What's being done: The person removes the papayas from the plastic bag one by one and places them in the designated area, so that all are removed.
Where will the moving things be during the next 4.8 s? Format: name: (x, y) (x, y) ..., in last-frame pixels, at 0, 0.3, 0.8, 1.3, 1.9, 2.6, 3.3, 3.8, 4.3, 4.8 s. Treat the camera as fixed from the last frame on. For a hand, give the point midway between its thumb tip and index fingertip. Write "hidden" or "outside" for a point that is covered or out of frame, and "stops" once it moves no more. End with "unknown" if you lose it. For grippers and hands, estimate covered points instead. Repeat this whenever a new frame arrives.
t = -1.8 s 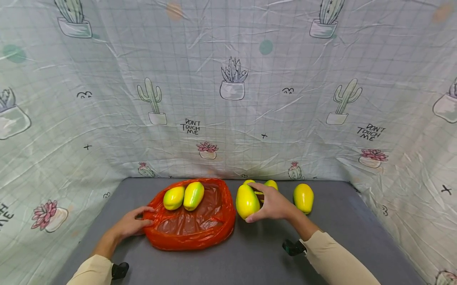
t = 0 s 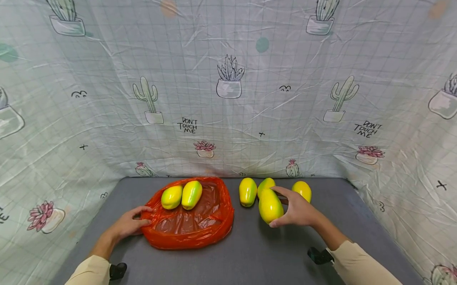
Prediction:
yellow-green papaya: (271, 207) (277, 208) (286, 212) (294, 217) (300, 225) (302, 228) (302, 228) (302, 228) (293, 225) (293, 225)
right hand: (270, 205) (274, 207) (285, 211) (294, 215) (300, 222) (302, 225) (304, 227) (307, 227) (309, 218) (300, 211)

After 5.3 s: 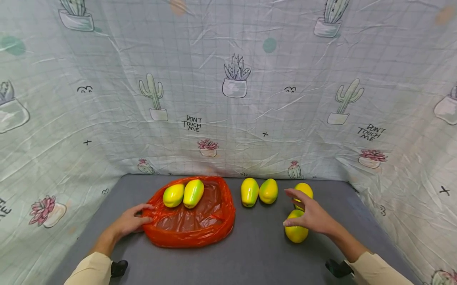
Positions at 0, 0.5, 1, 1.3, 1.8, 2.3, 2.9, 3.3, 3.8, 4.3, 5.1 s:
yellow-green papaya: (193, 193) (193, 193) (193, 193) (193, 193) (193, 193) (193, 193) (194, 194) (197, 194) (198, 193) (204, 191) (216, 192)
right hand: (283, 206) (257, 202) (228, 198) (213, 196) (197, 193) (190, 192) (191, 194) (194, 194) (194, 192) (201, 190) (213, 191)

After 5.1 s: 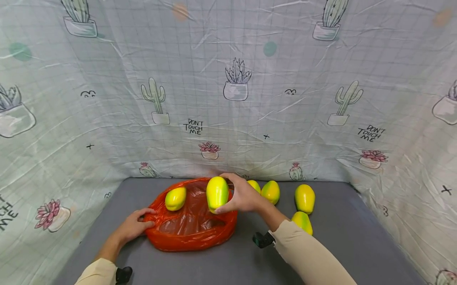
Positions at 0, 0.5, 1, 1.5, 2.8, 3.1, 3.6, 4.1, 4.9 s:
yellow-green papaya: (218, 194) (229, 195) (244, 198) (255, 201) (270, 214) (271, 215) (273, 218) stops
right hand: (215, 193) (227, 194) (242, 197) (254, 199) (269, 212) (269, 213) (271, 215) stops

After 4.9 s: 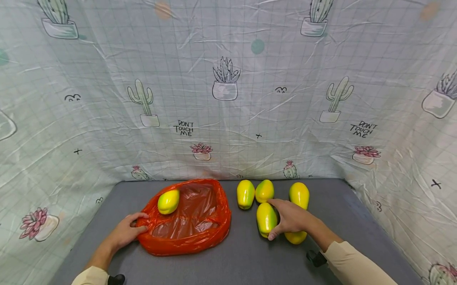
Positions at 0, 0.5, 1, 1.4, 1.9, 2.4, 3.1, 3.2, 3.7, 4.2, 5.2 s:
right hand: (266, 218) (268, 215) (258, 205) (246, 203) (228, 203) (206, 200) (183, 198) (180, 198) (171, 200) (167, 197) (163, 202)

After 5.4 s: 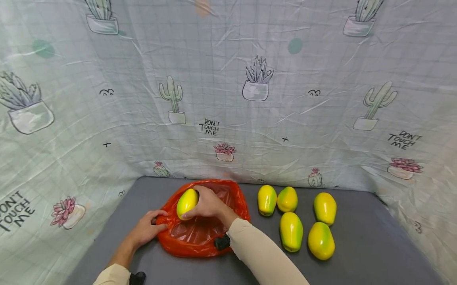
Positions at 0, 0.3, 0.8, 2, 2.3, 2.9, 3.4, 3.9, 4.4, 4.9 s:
yellow-green papaya: (188, 203) (191, 203) (196, 199) (226, 198) (235, 200) (246, 204) (258, 208) (264, 214) (268, 221) (268, 225)
right hand: (185, 201) (187, 201) (193, 199) (222, 196) (231, 198) (244, 202) (255, 206) (263, 212) (268, 219) (267, 222)

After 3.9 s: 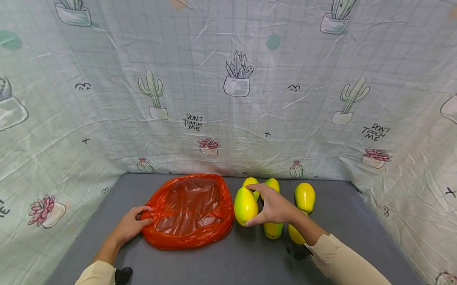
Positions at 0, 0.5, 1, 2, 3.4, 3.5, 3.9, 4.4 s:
yellow-green papaya: (246, 207) (250, 213) (250, 216) (249, 221) (253, 222) stops
right hand: (245, 204) (249, 211) (249, 214) (247, 221) (256, 208) (258, 205) (263, 194) (268, 183)

